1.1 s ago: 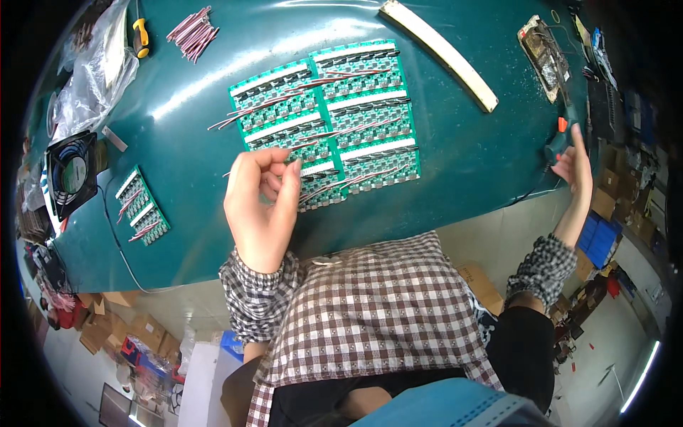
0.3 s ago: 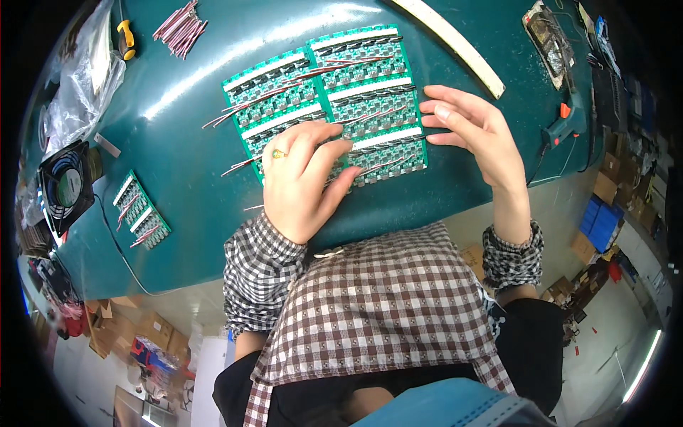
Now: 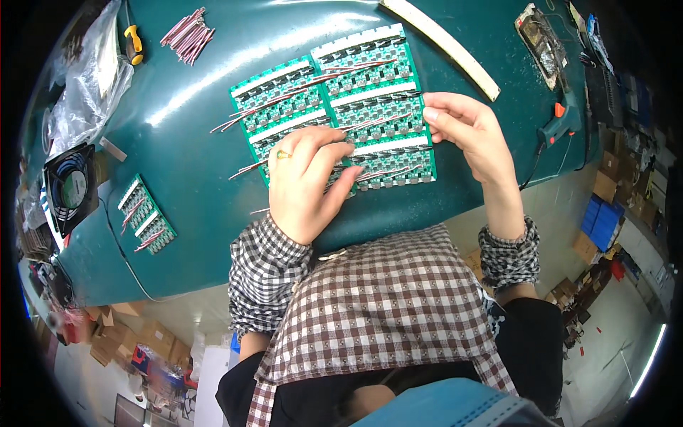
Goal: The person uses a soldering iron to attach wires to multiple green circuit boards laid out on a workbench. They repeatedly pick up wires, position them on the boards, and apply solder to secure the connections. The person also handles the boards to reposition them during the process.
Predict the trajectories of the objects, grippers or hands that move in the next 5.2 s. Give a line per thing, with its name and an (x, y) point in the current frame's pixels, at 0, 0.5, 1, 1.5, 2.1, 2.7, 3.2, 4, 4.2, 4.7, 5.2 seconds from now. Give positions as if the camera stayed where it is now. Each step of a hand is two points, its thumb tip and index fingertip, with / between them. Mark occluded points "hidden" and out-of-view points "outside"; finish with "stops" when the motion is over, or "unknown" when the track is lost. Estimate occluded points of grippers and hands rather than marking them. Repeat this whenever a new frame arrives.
green circuit board panel with wires: (376, 107) (413, 107) (367, 125) (367, 126) (329, 100) (326, 92) (330, 91) (356, 85) (468, 70) (456, 100) (416, 111)
left hand: (350, 167)/(348, 149) (305, 163)/(286, 102) (342, 199)/(332, 158) (339, 202)/(333, 140) (371, 213)/(319, 127) (373, 220)/(315, 122) (370, 220)/(306, 121) (336, 201)/(304, 128) (245, 195)/(244, 182) (267, 180)/(254, 165) (266, 95)/(249, 65)
right hand: (433, 112)/(422, 98) (493, 104)/(474, 88) (444, 65)/(415, 55) (429, 47)/(407, 44) (445, 56)/(426, 32) (456, 53)/(438, 24) (464, 50)/(449, 21) (472, 50)/(459, 25) (516, 87)/(501, 65) (493, 111)/(482, 94) (461, 112)/(459, 98)

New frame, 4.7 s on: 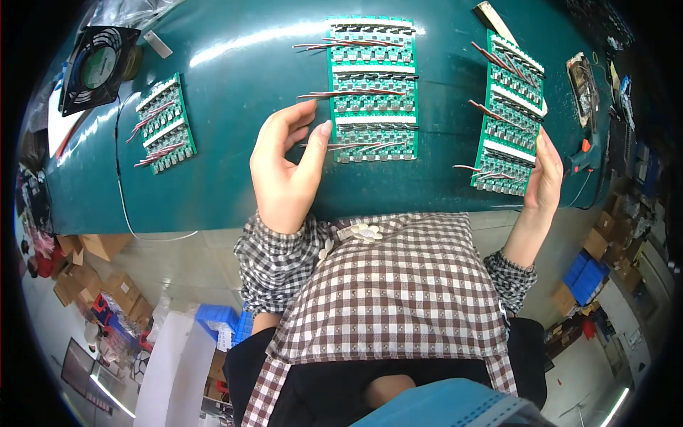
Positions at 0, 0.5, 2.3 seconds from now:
green circuit board panel with wires: (511, 117) (472, 116) (491, 117)
green circuit board panel with wires: (374, 90) (359, 96) (395, 75)
left hand: (324, 128)/(314, 109) (347, 48)/(339, 14) outside
right hand: (540, 138)/(530, 121) (511, 130)/(511, 117) (497, 131)/(508, 99)

